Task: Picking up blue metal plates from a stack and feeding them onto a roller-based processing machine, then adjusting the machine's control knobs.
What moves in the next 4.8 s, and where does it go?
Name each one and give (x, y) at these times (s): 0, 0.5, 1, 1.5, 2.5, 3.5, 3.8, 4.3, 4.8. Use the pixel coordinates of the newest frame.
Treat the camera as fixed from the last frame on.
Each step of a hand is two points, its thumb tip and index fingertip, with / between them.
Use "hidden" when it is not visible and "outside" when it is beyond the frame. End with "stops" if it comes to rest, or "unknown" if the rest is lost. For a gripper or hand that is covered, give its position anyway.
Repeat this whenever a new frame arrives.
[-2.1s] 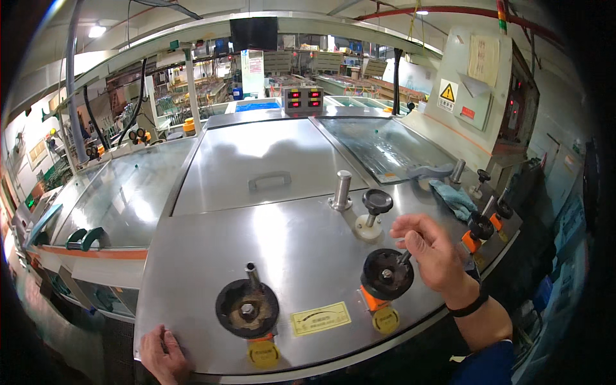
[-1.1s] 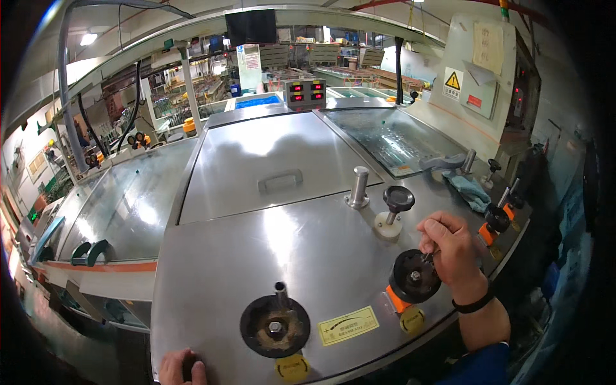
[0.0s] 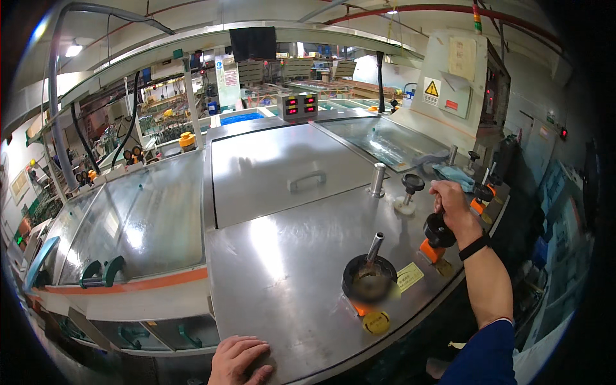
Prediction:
right hand: (434, 181)/(434, 193) (437, 178)/(436, 188) (425, 182)/(427, 195) (432, 200)/(430, 205) (493, 188)/(492, 189) (494, 182)/(497, 180) (472, 201)/(473, 189) (363, 261)/(361, 250) (368, 238)/(384, 233)

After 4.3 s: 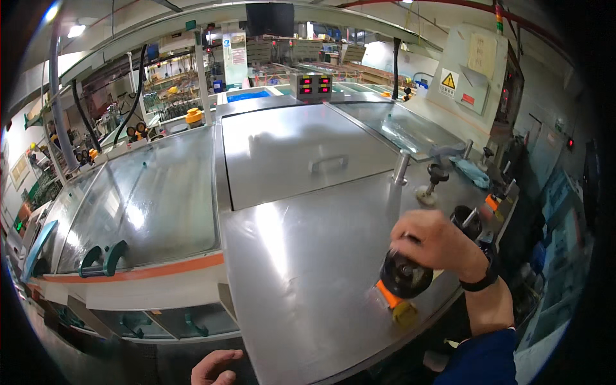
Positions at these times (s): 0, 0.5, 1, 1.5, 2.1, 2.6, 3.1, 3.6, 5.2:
left hand: (235, 374)/(234, 354) (223, 367)/(228, 359) (219, 341)/(218, 332) (241, 351)/(236, 343) (249, 347)/(246, 340) (225, 340)/(229, 334) (191, 339)/(196, 333) (272, 369)/(271, 352) (317, 376)/(322, 346)
right hand: (398, 251)/(396, 239) (401, 226)/(416, 222) (501, 179)/(512, 170) (489, 174)/(491, 170) (514, 181)/(511, 187) (516, 182)/(511, 187) (487, 189)/(483, 194) (445, 182)/(443, 191) (487, 182)/(486, 187)

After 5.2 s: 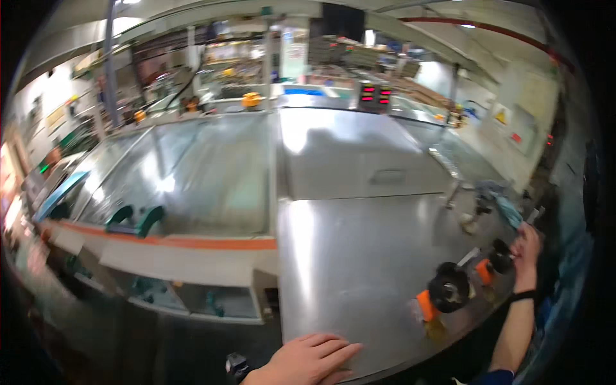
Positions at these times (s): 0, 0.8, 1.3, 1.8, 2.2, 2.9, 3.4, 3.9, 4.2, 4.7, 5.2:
left hand: (348, 374)/(363, 345) (353, 373)/(361, 350) (152, 271)/(146, 257) (132, 241)/(127, 225) (128, 243)/(130, 233) (128, 243)/(122, 225) (178, 269)/(173, 247) (242, 279)/(244, 263) (266, 297)/(264, 282) (272, 325)/(267, 310) (274, 331)/(272, 305)
right hand: (525, 224)/(523, 229) (530, 220)/(526, 227) (537, 224)/(530, 230) (533, 325)/(527, 326) (513, 320)/(501, 314) (511, 303)/(499, 302) (520, 281)/(510, 287) (520, 283)/(510, 289) (533, 264)/(525, 269) (539, 253)/(533, 256) (535, 247)/(529, 250)

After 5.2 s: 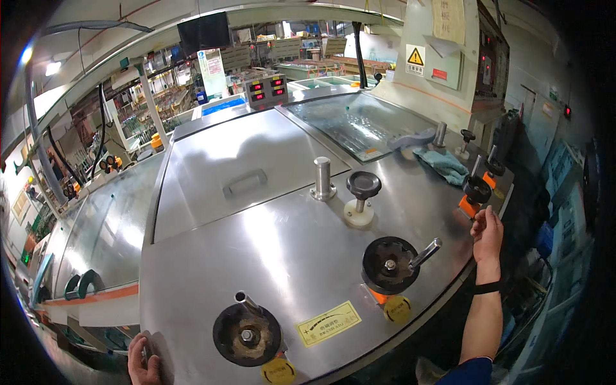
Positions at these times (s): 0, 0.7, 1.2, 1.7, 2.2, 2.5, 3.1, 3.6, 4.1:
left hand: (151, 357)/(143, 337) (157, 363)/(150, 344) (160, 362)/(154, 344) stops
right hand: (491, 206)/(483, 213) (453, 220)/(431, 230) (387, 242)/(394, 265) (433, 230)/(426, 242) (433, 245)/(422, 240) (429, 246)/(419, 240) (424, 246)/(414, 249) (363, 260)/(369, 265) (376, 216)/(380, 237)

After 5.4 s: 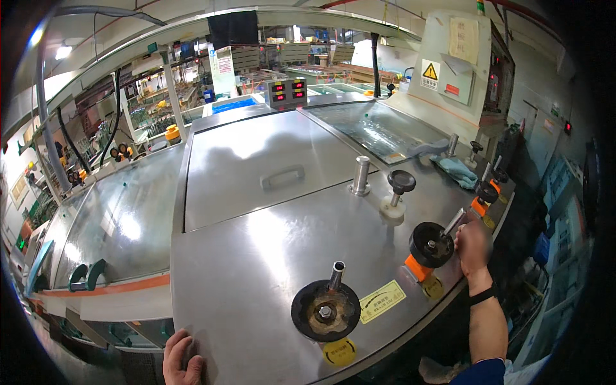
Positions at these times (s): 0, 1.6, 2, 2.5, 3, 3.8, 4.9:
left hand: (197, 358)/(192, 340) (176, 354)/(164, 342) (162, 359)/(156, 351) (158, 358)/(156, 353) (162, 365)/(158, 355) (163, 367)/(156, 359) (162, 369)/(152, 359)
right hand: (465, 226)/(461, 231) (501, 170)/(508, 162) (489, 161)/(492, 157) (493, 165)/(497, 163) (508, 171)/(511, 173) (506, 167)/(502, 172) (500, 173)/(501, 173)

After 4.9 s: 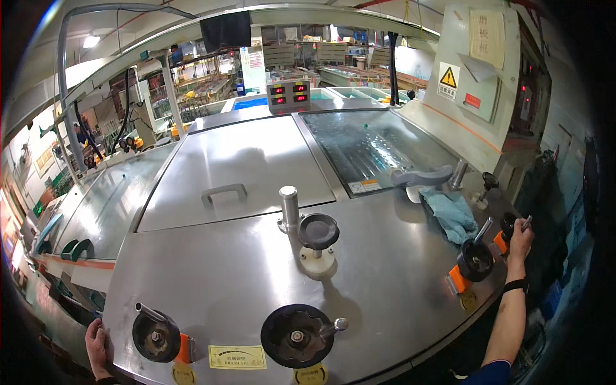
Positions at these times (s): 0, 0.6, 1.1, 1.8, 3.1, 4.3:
left hand: (101, 329)/(99, 320) (101, 328)/(99, 320) (102, 328)/(100, 320) (104, 332)/(101, 321) (79, 325)/(84, 324) (81, 295)/(87, 295)
right hand: (519, 220)/(520, 220) (518, 222)/(518, 211) (535, 216)/(538, 210) (531, 201)/(533, 193) (77, 257)/(76, 242) (107, 340)/(112, 337)

